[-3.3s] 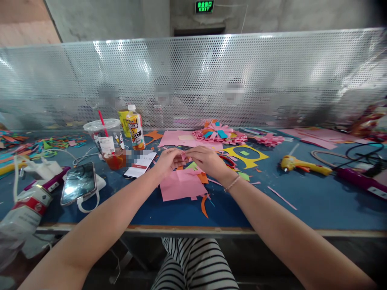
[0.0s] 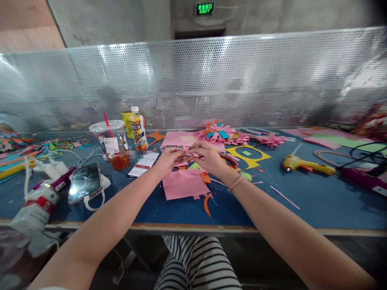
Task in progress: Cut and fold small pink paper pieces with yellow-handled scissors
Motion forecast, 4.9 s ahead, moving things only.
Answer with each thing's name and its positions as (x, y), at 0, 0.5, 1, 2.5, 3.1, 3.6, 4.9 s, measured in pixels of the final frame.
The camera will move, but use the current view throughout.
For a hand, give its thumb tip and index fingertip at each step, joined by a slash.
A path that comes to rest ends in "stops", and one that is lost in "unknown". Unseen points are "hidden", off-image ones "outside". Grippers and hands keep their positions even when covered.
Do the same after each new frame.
right hand: (192, 156)/(186, 154) (193, 151)/(191, 153) (192, 151)/(192, 150) (191, 153)/(190, 155) (193, 154)/(194, 152) (195, 154)/(191, 150) (194, 153)/(194, 152)

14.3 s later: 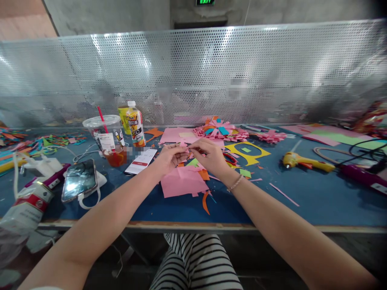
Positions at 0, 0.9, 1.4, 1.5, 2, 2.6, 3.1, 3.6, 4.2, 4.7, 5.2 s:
right hand: (193, 149)/(189, 150) (192, 156)/(184, 150) (194, 156)/(184, 150) (193, 155)/(184, 151) (192, 151)/(192, 157) (196, 153)/(197, 159) (190, 151)/(195, 160) (192, 149)/(196, 158) (191, 156)/(193, 160) (190, 151)/(192, 150) (188, 153)/(193, 154)

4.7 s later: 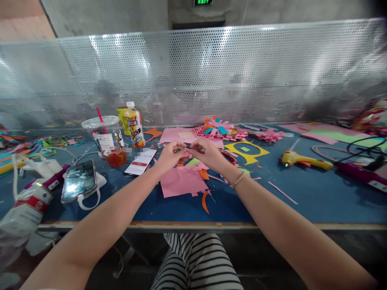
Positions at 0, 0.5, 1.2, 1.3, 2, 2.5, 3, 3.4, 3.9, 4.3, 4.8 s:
left hand: (187, 150)/(186, 147) (191, 153)/(188, 152) (190, 152)/(187, 154) (190, 153)/(187, 155) (191, 156)/(189, 154) (188, 158)/(188, 155) (191, 154)/(188, 155) (186, 149)/(184, 148) (184, 150)/(182, 143) (186, 151)/(184, 145) (186, 150)/(184, 145)
right hand: (188, 150)/(191, 150) (187, 153)/(192, 154) (186, 157)/(188, 156) (186, 158)/(188, 157) (188, 153)/(191, 156) (187, 153)/(190, 156) (191, 151)/(192, 155) (189, 150)/(187, 151) stops

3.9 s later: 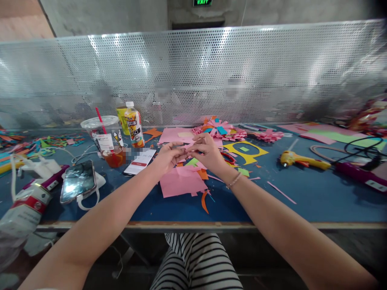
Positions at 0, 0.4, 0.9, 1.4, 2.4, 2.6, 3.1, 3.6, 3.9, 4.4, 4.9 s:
right hand: (189, 152)/(187, 152) (189, 151)/(186, 151) (189, 150)/(186, 151) (189, 149)/(186, 150) (190, 148)/(192, 140) (190, 149)/(192, 143) (190, 146)/(189, 146) (188, 150)/(189, 146) (188, 150)/(191, 143) (188, 149)/(189, 150) (192, 151)/(187, 150)

